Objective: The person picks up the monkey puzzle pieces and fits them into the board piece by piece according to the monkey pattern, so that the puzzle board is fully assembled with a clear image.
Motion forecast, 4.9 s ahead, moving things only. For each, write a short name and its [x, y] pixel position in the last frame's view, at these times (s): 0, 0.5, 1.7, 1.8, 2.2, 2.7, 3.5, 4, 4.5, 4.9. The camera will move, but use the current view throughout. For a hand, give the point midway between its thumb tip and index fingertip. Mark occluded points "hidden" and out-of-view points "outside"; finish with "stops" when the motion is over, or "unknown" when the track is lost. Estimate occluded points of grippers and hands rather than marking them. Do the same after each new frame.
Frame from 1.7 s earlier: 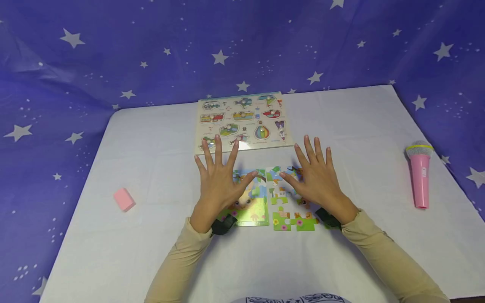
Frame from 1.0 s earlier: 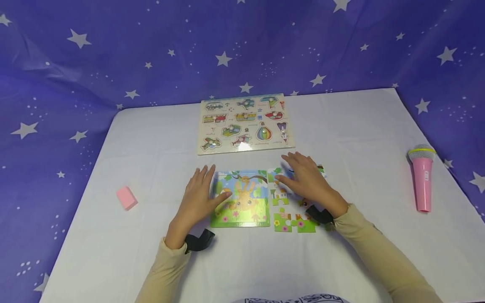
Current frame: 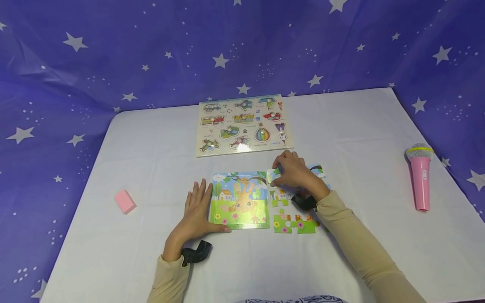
puzzle corner piece with cloud and leaves: [274, 176] [275, 175] [269, 179] [264, 180] [241, 182] [221, 180] stops
right hand: [271, 177] [272, 177] [263, 179] [258, 181] [234, 185] [218, 182] [219, 188] [219, 203] [216, 202] [222, 195]

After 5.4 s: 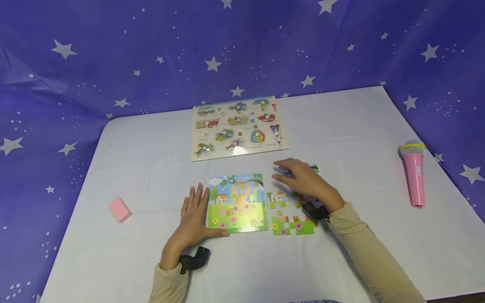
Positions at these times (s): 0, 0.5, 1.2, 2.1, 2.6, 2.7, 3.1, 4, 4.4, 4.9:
puzzle edge piece with branch and monkey tail: [290, 174] [290, 174] [292, 176] [290, 177] [291, 179] [290, 179] [284, 178] [236, 178] [234, 180] [233, 181]
right hand: [272, 171] [295, 169] [294, 176] [287, 178] [285, 180] [285, 180] [280, 179] [229, 181] [227, 185] [227, 187]

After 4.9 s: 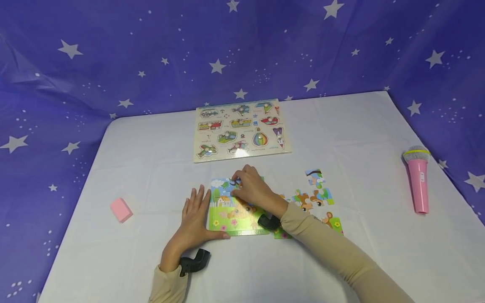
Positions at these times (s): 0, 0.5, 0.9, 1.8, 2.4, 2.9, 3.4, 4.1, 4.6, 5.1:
puzzle corner piece with dark branch: [314, 177] [314, 177] [314, 177] [314, 177] [315, 176] [315, 177] [315, 181] [280, 185] [257, 187] [253, 185]
right hand: [230, 189] [230, 191] [236, 208] [302, 172] [318, 177] [319, 175] [312, 178] [275, 186] [252, 189] [248, 187]

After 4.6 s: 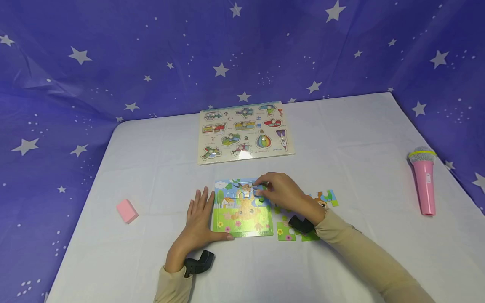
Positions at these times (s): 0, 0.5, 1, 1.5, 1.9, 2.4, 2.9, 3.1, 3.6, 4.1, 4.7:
right hand: [255, 190] [251, 188] [252, 188] [253, 193] [250, 206] [252, 207] [253, 204] [260, 200] [284, 197] [286, 204] [286, 206]

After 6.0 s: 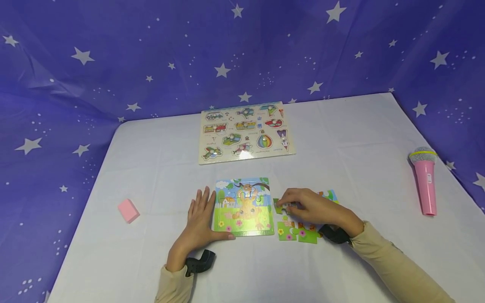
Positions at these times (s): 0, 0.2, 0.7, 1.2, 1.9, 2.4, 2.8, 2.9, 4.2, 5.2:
puzzle edge piece with house: [283, 206] [281, 203] [253, 197] [230, 199] [228, 201] stops
right hand: [281, 209] [278, 206] [250, 197] [228, 198] [223, 205] [229, 205] [232, 224] [231, 226] [224, 232] [221, 229]

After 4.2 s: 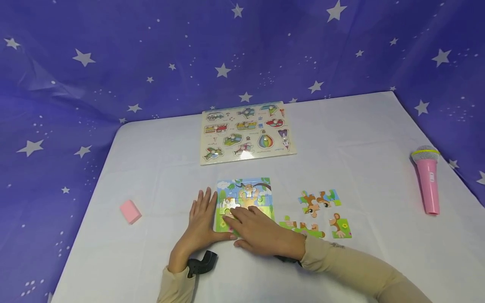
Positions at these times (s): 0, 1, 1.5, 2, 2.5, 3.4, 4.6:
right hand: [226, 232] [223, 230] [221, 229] [248, 211] [303, 190] [308, 199] [305, 203]

